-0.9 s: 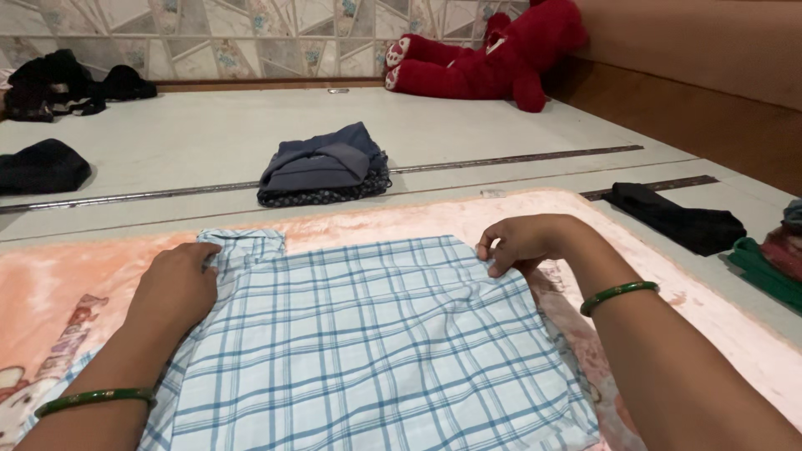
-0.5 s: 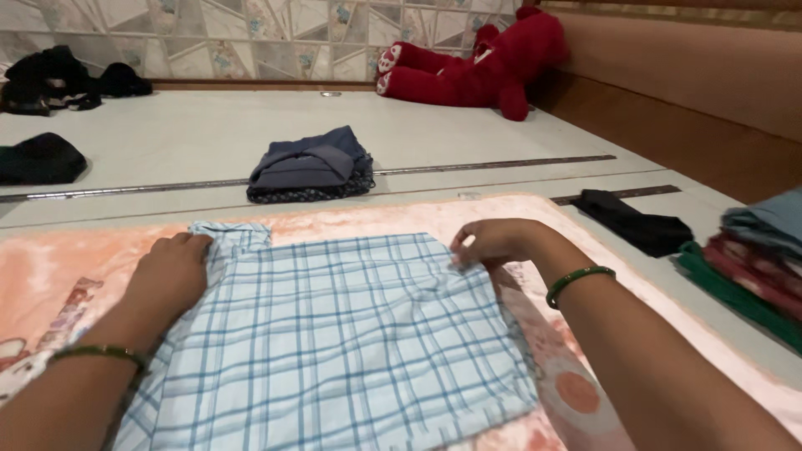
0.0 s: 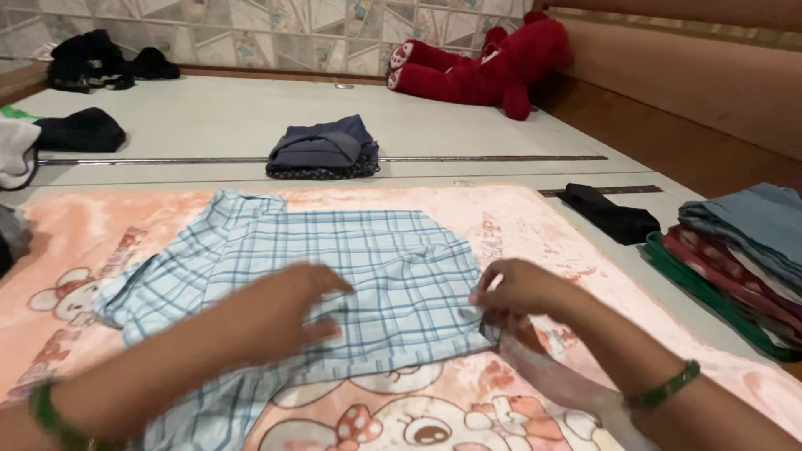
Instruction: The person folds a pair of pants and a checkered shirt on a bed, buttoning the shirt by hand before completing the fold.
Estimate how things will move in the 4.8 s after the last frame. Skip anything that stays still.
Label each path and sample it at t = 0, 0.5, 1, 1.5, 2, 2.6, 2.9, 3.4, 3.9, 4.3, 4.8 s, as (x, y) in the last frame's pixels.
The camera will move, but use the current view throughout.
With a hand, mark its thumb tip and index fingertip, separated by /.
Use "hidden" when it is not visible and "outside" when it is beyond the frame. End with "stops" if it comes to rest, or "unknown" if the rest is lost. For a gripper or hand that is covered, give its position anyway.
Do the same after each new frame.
light blue checkered shirt: (301, 288) (295, 300) (290, 304) (292, 311) (284, 302) (284, 302) (284, 302) (284, 302) (284, 302) (284, 302) (297, 299)
left hand: (334, 334)/(344, 295) (286, 416)/(301, 385) (247, 434)/(282, 391) (243, 447)/(249, 429) (239, 340)/(221, 271) (251, 355)/(231, 292) (246, 334)/(221, 279) (244, 339)/(220, 288) (244, 337)/(213, 284) (241, 341)/(211, 286) (108, 280)/(101, 274)
right hand: (473, 300)/(484, 290) (482, 343)/(480, 328) (489, 378)/(482, 369) (490, 384)/(485, 375) (312, 323)/(319, 278) (440, 262)/(448, 238) (320, 280)/(320, 247) (368, 241)/(369, 219) (263, 270)/(263, 245) (205, 266)/(198, 241) (172, 349)/(165, 304)

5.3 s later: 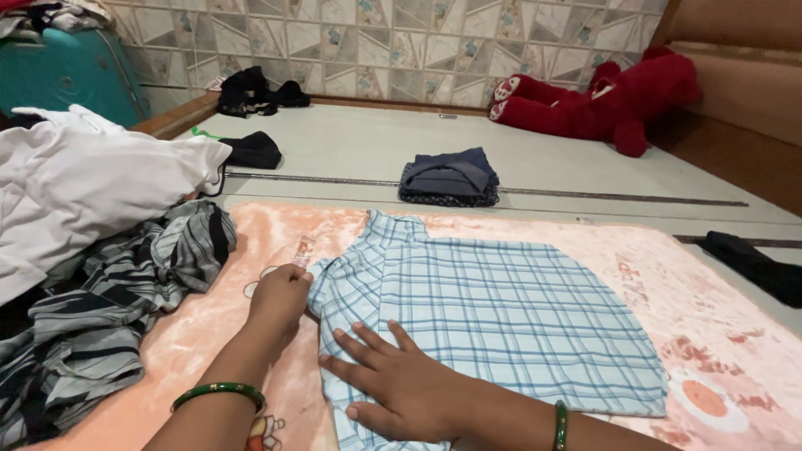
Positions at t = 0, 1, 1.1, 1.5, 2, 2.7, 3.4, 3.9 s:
left hand: (311, 276)/(312, 283) (350, 294)/(362, 268) (354, 306)/(358, 275) (355, 283)/(350, 274) (351, 247)/(336, 249) (393, 275)/(386, 253) stops
right hand: (356, 413)/(328, 360) (395, 359)/(393, 304) (396, 358)/(393, 303) (396, 359)/(394, 304) (401, 356)/(397, 305) (399, 355)/(396, 305) (550, 272)/(566, 255) (401, 280)/(400, 255)

